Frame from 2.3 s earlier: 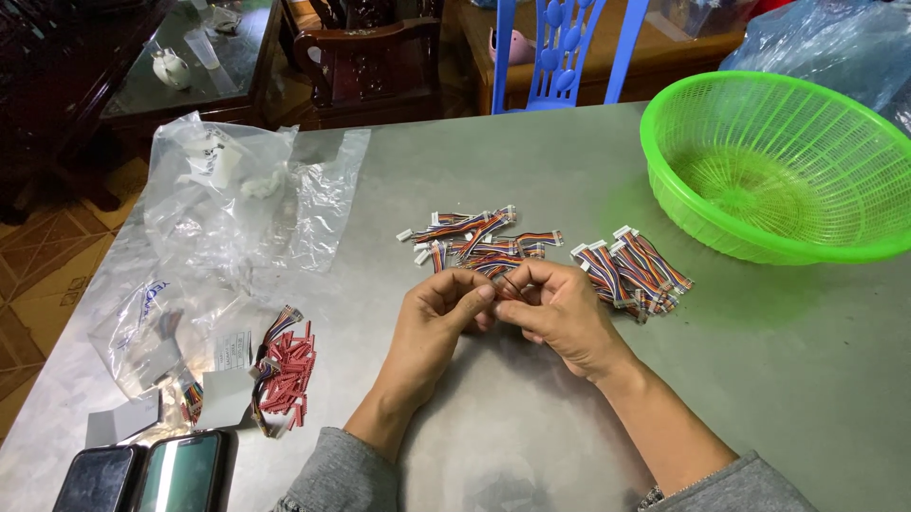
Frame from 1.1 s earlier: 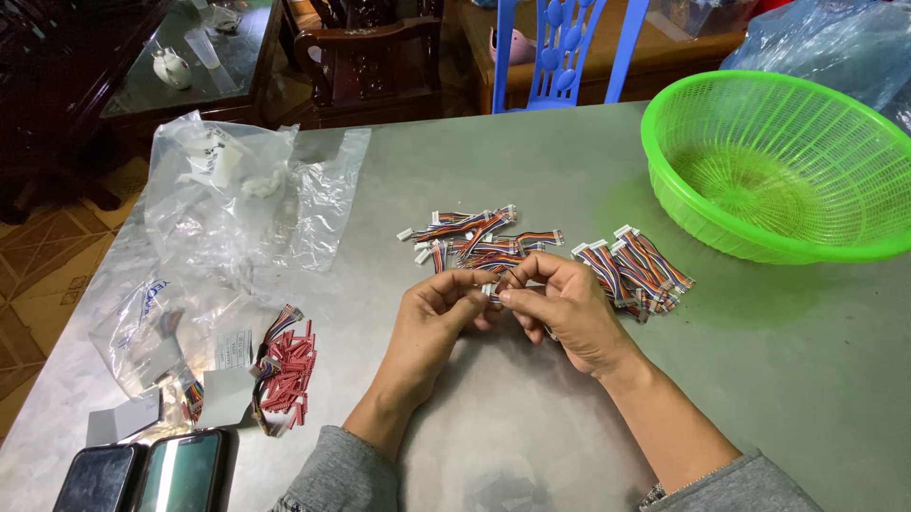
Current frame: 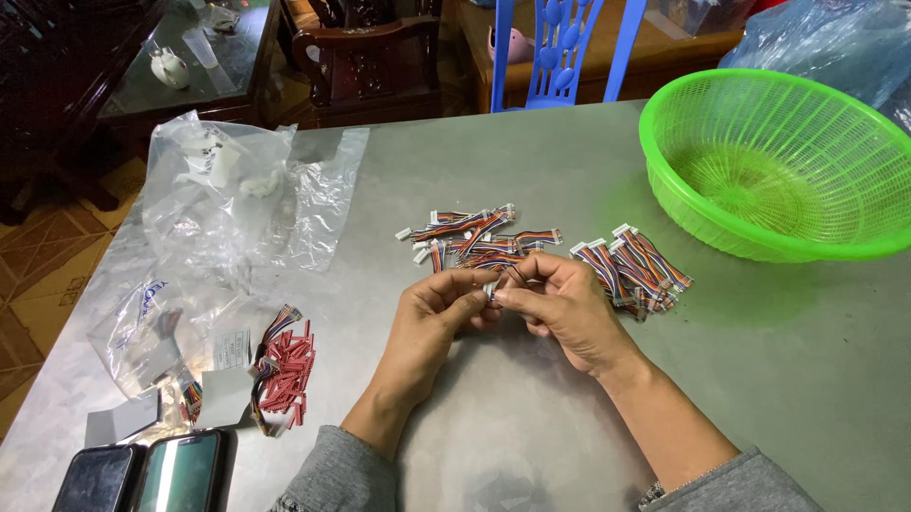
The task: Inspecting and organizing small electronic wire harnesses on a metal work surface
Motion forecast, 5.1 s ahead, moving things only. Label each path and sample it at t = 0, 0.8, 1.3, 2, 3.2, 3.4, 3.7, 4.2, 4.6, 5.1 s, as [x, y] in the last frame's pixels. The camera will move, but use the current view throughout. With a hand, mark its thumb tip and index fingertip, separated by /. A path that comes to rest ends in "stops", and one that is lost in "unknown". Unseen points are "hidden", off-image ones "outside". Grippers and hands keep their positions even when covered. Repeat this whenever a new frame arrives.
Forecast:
multicolored wire harness with white connector: [507, 282] [507, 284] [504, 285] [509, 291] [599, 248] hidden hidden hidden hidden hidden
multicolored wire harness: hidden hidden hidden hidden [503, 262] [503, 262] [510, 275] [521, 262] [506, 271] [517, 271]
left hand: [484, 295]/[493, 274] [484, 295]/[492, 275] [483, 294]/[492, 273] [484, 294]/[495, 275] [427, 275]/[438, 259] [447, 297]/[459, 278] [469, 314]/[470, 295] [472, 289]/[475, 275] [485, 295]/[485, 298] [498, 319]/[494, 303]
right hand: [499, 297]/[508, 296] [502, 296]/[515, 295] [501, 299]/[513, 295] [503, 286]/[512, 279] [589, 247]/[601, 236] [549, 263]/[547, 246] [527, 286]/[525, 280] [510, 271]/[510, 269] [493, 282]/[500, 284] [501, 264]/[500, 259]

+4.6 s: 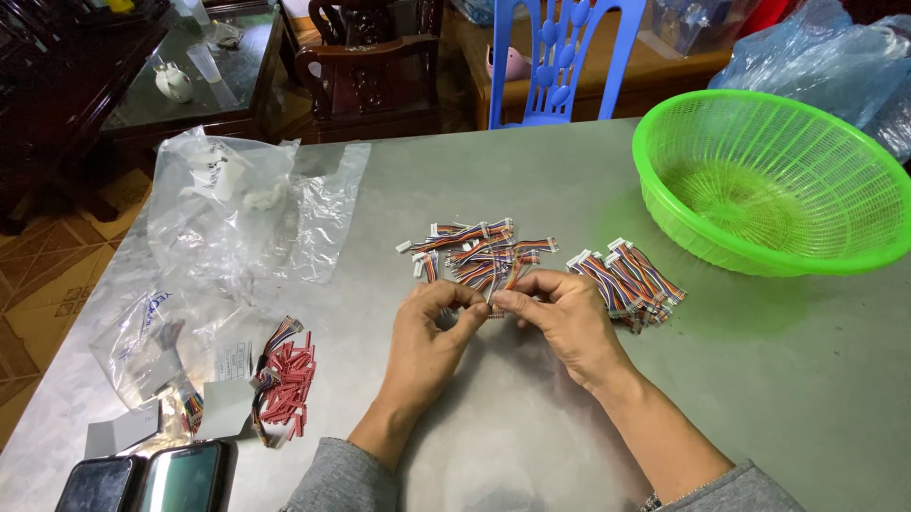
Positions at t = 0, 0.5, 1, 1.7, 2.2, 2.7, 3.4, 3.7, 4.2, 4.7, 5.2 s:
multicolored wire harness: [505, 284] [516, 284] [527, 270] [527, 277] [520, 283] [512, 287] [507, 301] stops
left hand: [484, 307]/[484, 310] [497, 331]/[494, 315] [474, 328]/[467, 322] [485, 300]/[487, 287] [479, 295]/[480, 286] [476, 291]/[481, 277] [477, 295]/[483, 286] [479, 299]/[486, 286] [489, 300]/[493, 289] [487, 308]/[491, 280] [485, 299]/[490, 288]
right hand: [493, 294]/[499, 297] [500, 277]/[499, 272] [516, 283]/[521, 280] [503, 293]/[508, 287] [502, 294]/[502, 290] [496, 301]/[499, 296] [489, 314]/[491, 304] [495, 301]/[496, 299] [498, 300]/[501, 293] [498, 307]/[503, 300] [490, 311]/[497, 303]

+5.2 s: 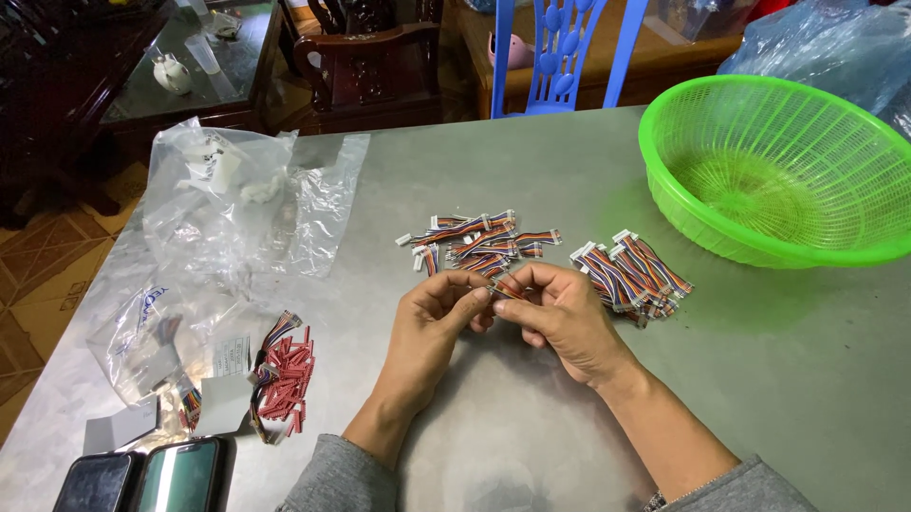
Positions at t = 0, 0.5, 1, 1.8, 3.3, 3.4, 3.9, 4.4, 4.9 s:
right hand: [490, 305]/[497, 296] [499, 301]/[508, 293] [500, 302]/[511, 298] [491, 301]/[502, 295] [500, 302]/[514, 298] [501, 303]/[514, 298] [502, 305]/[516, 300] [487, 311]/[502, 305] [500, 305]/[512, 300]

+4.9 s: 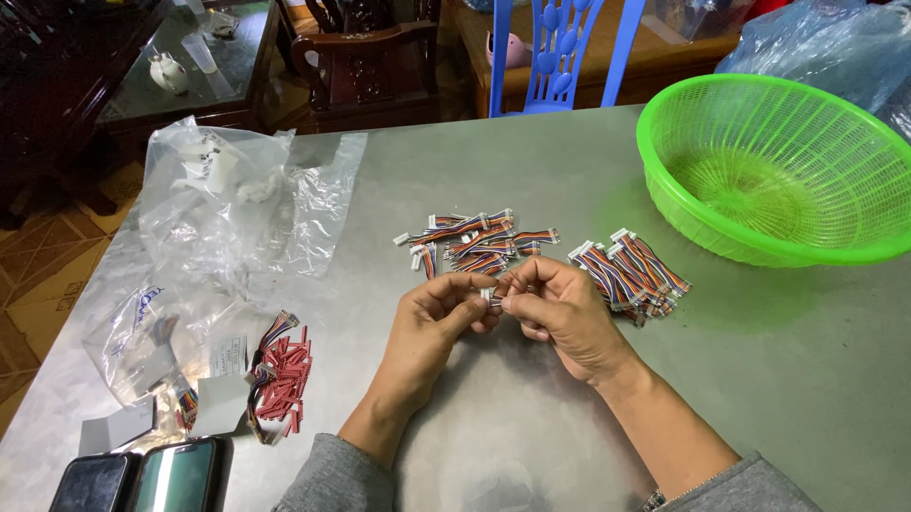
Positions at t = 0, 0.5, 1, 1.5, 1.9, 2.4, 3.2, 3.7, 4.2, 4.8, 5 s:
multicolored wire harness: [505, 287] [504, 288] [503, 291] [502, 292] [504, 290] [504, 292] [503, 297] [553, 261] hidden hidden hidden
small white connector housing: [487, 294] [487, 293] [487, 296] [488, 295] [487, 295] [487, 297] [489, 296] [529, 259] hidden hidden hidden
small bunch of multicolored wires: hidden hidden hidden hidden hidden [476, 268] [476, 268] [476, 268] [474, 272] [461, 296] [463, 298]
left hand: [487, 298]/[493, 280] [485, 302]/[494, 278] [484, 301]/[493, 278] [488, 298]/[494, 282] [488, 306]/[495, 279] [489, 307]/[495, 280] [488, 305]/[496, 279] [446, 272]/[448, 248] [472, 315]/[477, 293] [437, 317]/[423, 254] [432, 314]/[442, 264]
right hand: [499, 304]/[511, 299] [503, 306]/[512, 301] [498, 304]/[508, 298] [497, 302]/[509, 296] [499, 304]/[513, 300] [497, 301]/[506, 291] [502, 307]/[511, 305] [535, 270]/[537, 262] [519, 294]/[506, 249] [507, 294]/[503, 260] [505, 298]/[502, 264]

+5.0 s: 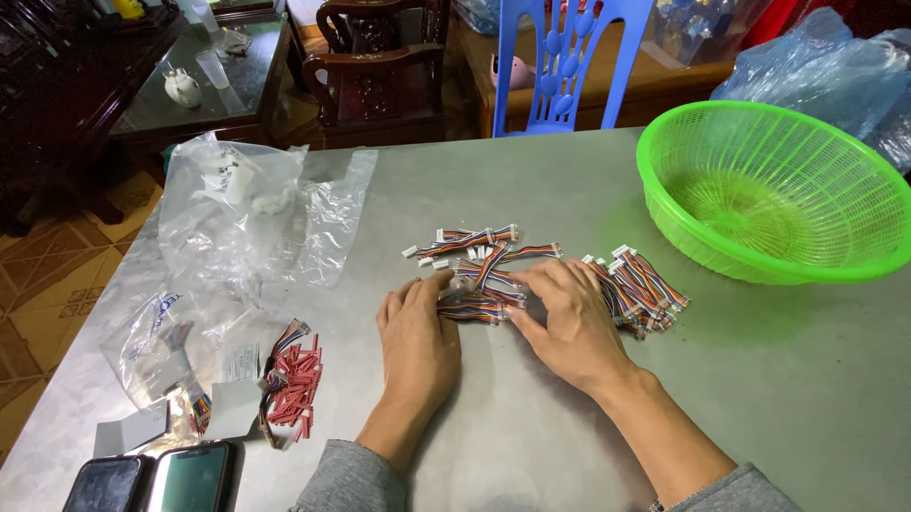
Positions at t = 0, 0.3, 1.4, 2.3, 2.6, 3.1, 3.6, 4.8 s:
multicolored wire harness with loose ends: hidden hidden [495, 272] [509, 285] [480, 276] [476, 276] [513, 298] [522, 296]
small bunch of multicolored wires: [473, 309] [474, 313] [460, 329] [427, 306] [416, 299] stops
left hand: [440, 325]/[450, 276] [444, 328]/[461, 285] [467, 328]/[472, 295] [481, 304]/[485, 300] [468, 305]/[472, 305] [469, 298]/[474, 297] [500, 323]/[504, 320] [509, 329]/[512, 335]
right hand: [511, 310]/[509, 277] [506, 319]/[494, 300] [516, 294]/[508, 275] [515, 293]/[509, 297] [516, 287]/[492, 287] [501, 303]/[493, 293] [498, 304]/[506, 307] [506, 292]/[514, 293]

